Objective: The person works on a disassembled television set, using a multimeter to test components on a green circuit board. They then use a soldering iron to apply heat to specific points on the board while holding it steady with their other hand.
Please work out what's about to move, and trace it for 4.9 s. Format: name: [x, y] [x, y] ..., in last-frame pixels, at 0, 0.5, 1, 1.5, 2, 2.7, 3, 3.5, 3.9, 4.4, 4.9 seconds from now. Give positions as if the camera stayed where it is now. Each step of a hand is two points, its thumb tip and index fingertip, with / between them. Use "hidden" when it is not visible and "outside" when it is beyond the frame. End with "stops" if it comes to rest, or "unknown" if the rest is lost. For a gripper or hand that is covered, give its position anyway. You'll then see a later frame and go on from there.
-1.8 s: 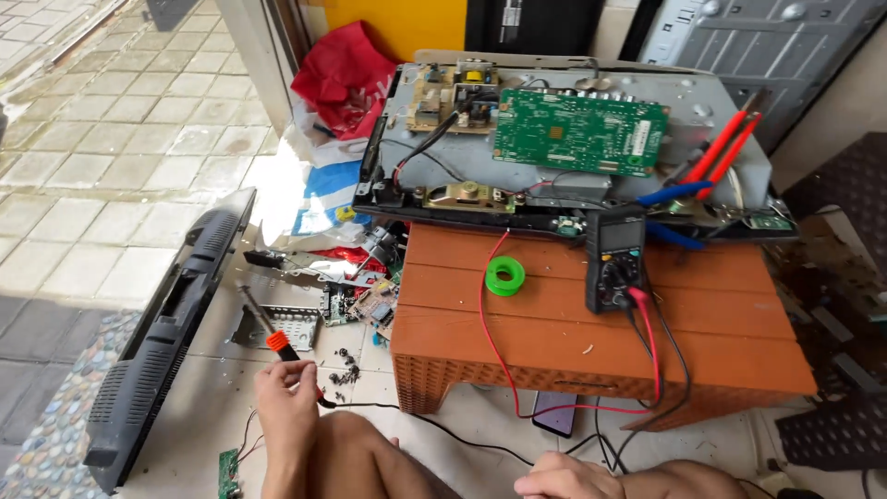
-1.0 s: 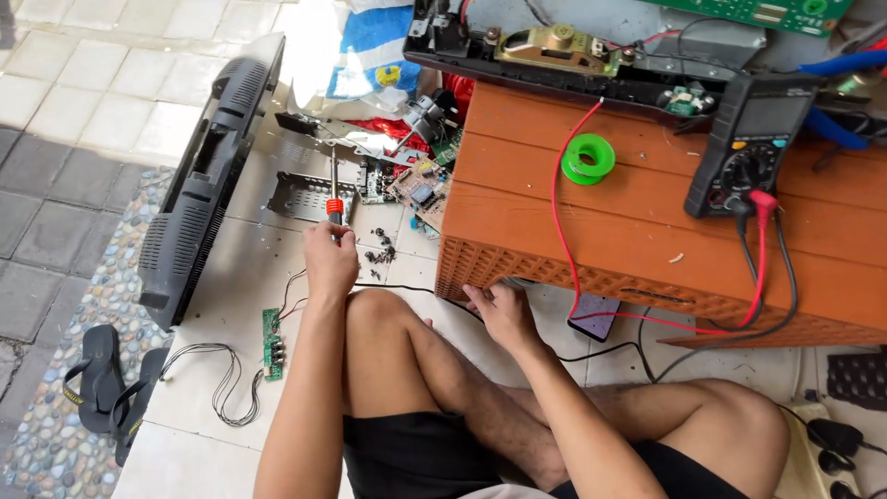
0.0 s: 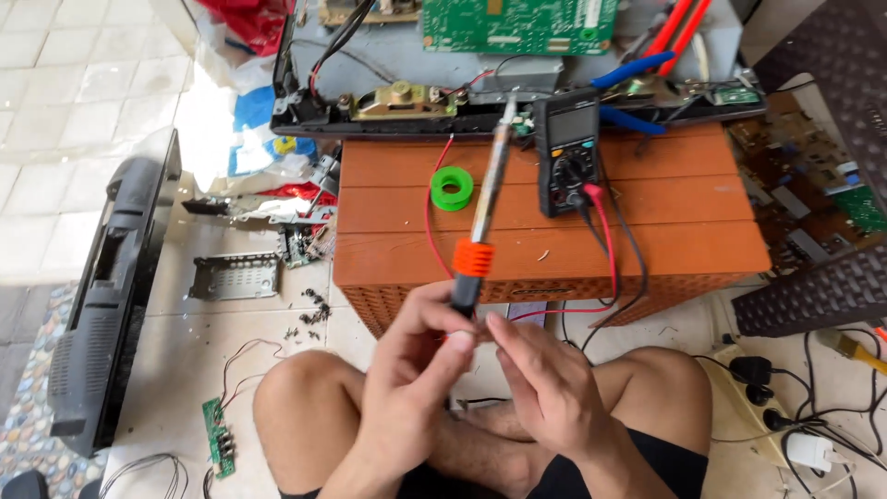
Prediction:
orange and black soldering iron: [473, 259] [702, 124] outside outside [664, 35] [654, 37] stops
large green circuit board: [518, 21] [518, 21] [518, 21] outside stops
left hand: [465, 338]/[466, 344] [669, 210]/[665, 216] outside [523, 2]/[517, 2] outside/[514, 6] stops
right hand: [503, 354]/[494, 320] [627, 235]/[670, 180] [859, 15]/outside [770, 2]/outside [713, 27]/[692, 28] [701, 24]/[677, 26] stops

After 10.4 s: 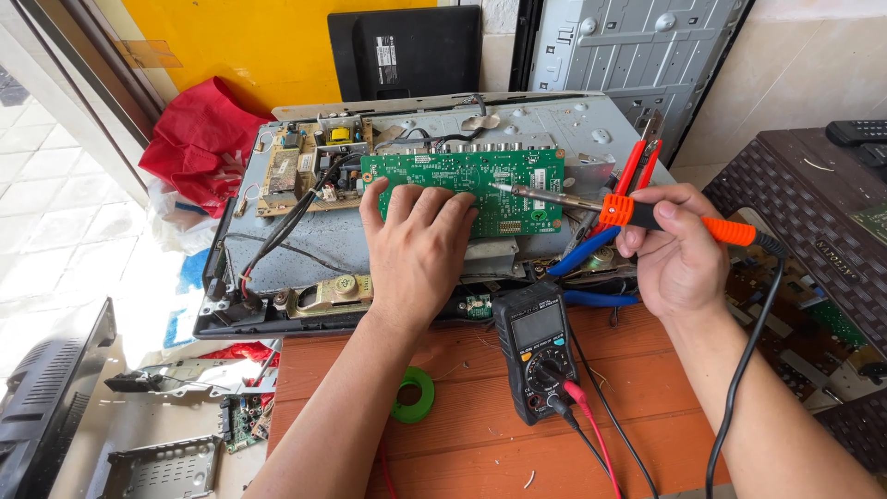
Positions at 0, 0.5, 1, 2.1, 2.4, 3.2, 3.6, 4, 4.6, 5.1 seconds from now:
right hand: [661, 208]/[642, 202] [662, 218]/[640, 202] [649, 222]/[630, 208] stops

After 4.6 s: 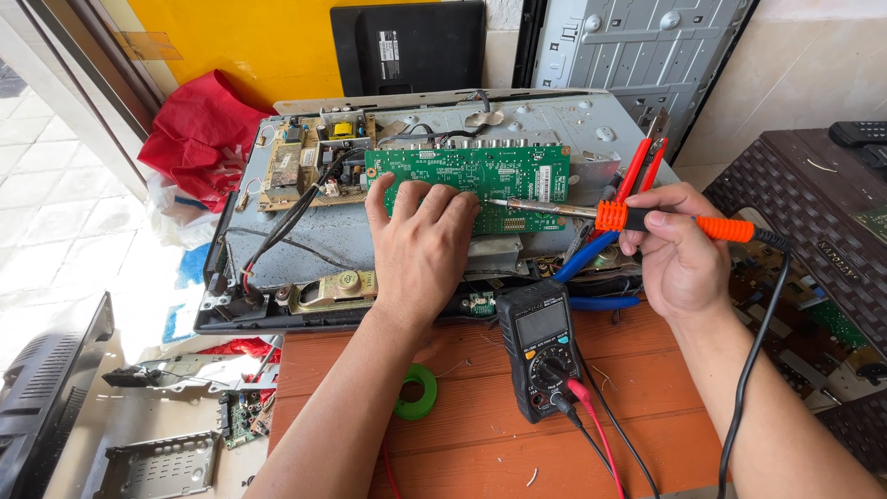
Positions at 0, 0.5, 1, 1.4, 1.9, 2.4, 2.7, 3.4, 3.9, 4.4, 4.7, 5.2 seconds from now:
orange and black soldering iron: [611, 216] [611, 217] [611, 216] [612, 216] [611, 217] [614, 215] [611, 216] [612, 216] [610, 215] [612, 217] [610, 216] [625, 204]
right hand: [653, 220]/[636, 208] [653, 222]/[636, 207] [652, 222]/[635, 208] [655, 220]/[636, 207] [654, 223]/[635, 208] [658, 219]/[639, 206] [655, 222]/[635, 207] [655, 221]/[638, 206] [654, 220]/[635, 206] [654, 221]/[636, 208] [655, 220]/[634, 206] [680, 197]/[652, 196]

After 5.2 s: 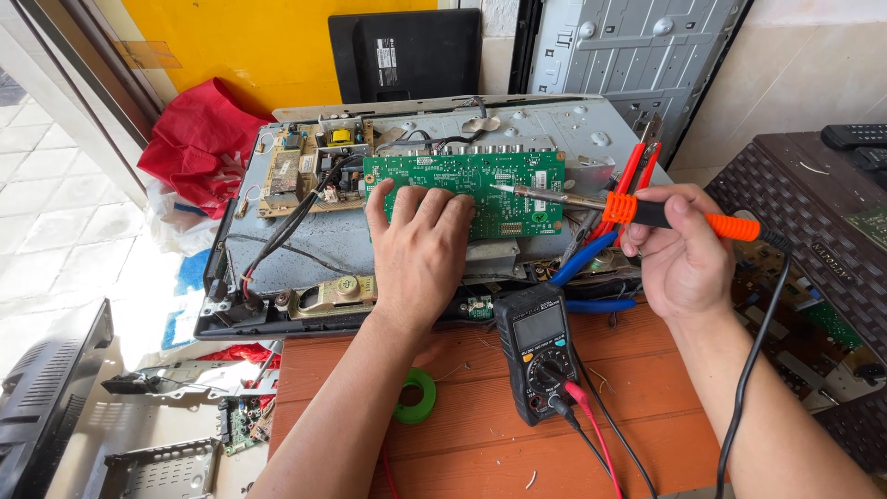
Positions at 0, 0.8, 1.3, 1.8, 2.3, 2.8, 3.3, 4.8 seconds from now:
orange and black soldering iron: [619, 208] [615, 212] [611, 219] stops
right hand: [674, 201]/[647, 200] [657, 224]/[642, 203] [651, 231]/[637, 210] [648, 230]/[634, 211] [646, 229]/[632, 212] [649, 229]/[635, 212] [649, 228]/[634, 212] [645, 232]/[627, 213]

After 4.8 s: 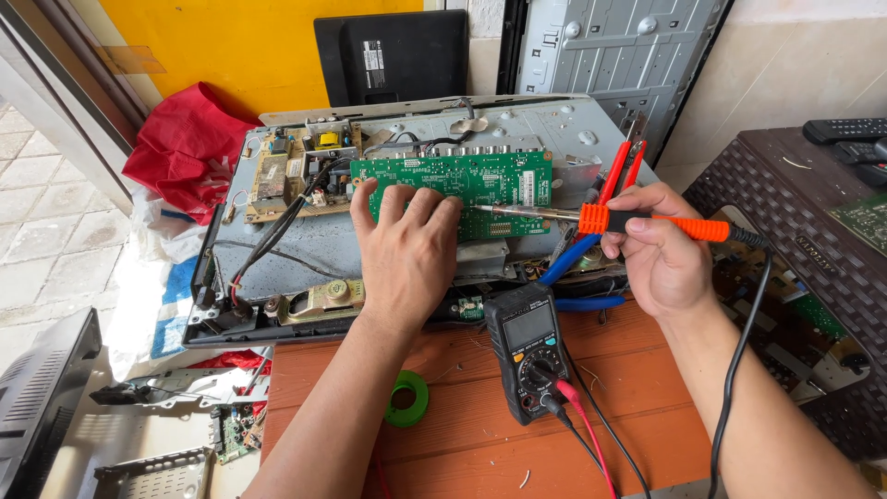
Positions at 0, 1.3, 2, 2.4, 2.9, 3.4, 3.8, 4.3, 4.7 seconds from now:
orange and black soldering iron: [593, 219] [594, 218] [602, 214] [612, 206] stops
left hand: [442, 211]/[452, 214] [442, 212]/[452, 213] [452, 210]/[457, 212] [451, 201]/[456, 197] [465, 214]/[465, 209] [466, 227]/[465, 230] [471, 232]/[465, 236] [469, 229]/[463, 234] [447, 214]/[447, 216]
right hand: [632, 229]/[614, 211] [635, 225]/[614, 210] [641, 222]/[621, 204] [654, 211]/[632, 194] stops

